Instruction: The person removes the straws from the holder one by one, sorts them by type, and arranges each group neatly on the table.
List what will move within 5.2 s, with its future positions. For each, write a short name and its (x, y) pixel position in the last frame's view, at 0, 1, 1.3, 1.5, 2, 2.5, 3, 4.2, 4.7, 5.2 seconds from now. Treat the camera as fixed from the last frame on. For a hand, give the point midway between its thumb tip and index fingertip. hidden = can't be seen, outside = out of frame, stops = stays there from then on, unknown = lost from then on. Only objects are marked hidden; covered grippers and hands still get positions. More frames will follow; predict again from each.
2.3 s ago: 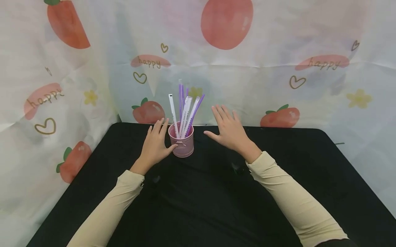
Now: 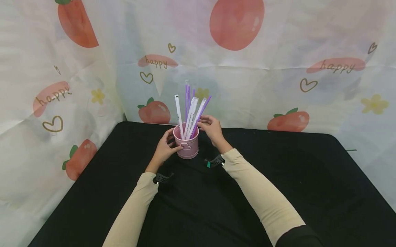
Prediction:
purple bendy straw: (200, 117) (202, 114) (204, 111) (205, 106) (208, 96) (213, 89) (227, 97) (249, 149) (250, 152) (248, 154)
right hand: (205, 120) (205, 118) (207, 114) (208, 111) (211, 99) (219, 88) (231, 95) (253, 143) stops

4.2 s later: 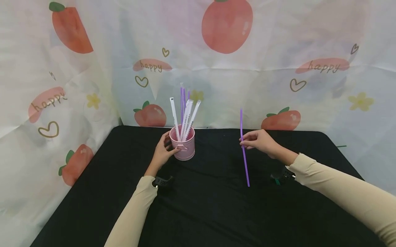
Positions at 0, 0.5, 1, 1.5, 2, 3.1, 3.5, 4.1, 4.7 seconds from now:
purple bendy straw: (243, 148) (244, 150) (242, 153) (243, 159) (243, 161) (243, 163) stops
right hand: (247, 142) (248, 143) (247, 144) (247, 150) (247, 153) (249, 155) (252, 152) (254, 140) (243, 127)

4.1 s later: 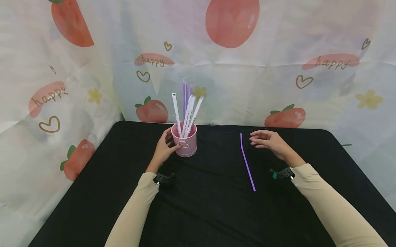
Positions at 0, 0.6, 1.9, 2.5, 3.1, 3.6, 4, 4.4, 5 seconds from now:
right hand: (258, 138) (246, 125) (216, 106) (205, 109) (197, 111) (198, 112) (202, 113) (204, 115) (201, 118)

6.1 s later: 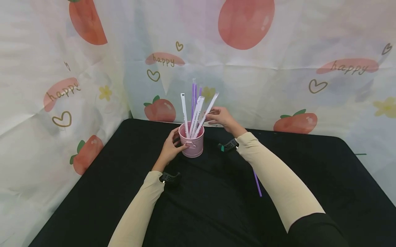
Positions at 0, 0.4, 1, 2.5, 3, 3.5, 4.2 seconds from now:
white paper-wrapped straw: (206, 115) (209, 112) (216, 105) (250, 116) (266, 127) (282, 143) (299, 158)
right hand: (212, 114) (218, 109) (224, 100) (257, 108) (273, 120) (287, 133) (302, 147)

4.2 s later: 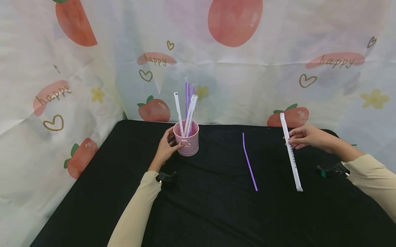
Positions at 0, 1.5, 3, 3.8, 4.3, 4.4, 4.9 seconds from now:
white paper-wrapped straw: (291, 152) (292, 156) (290, 159) (290, 167) stops
right hand: (294, 141) (293, 145) (293, 149) (297, 139) (288, 131) (284, 129) (268, 124)

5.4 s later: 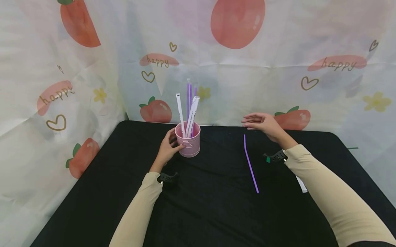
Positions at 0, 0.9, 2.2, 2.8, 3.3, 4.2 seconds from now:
purple straw in clear wrapper: (194, 107) (194, 107) (194, 107) (194, 110) (196, 108) (201, 100)
right hand: (251, 121) (225, 116) (204, 116) (200, 115) (201, 113) (207, 100)

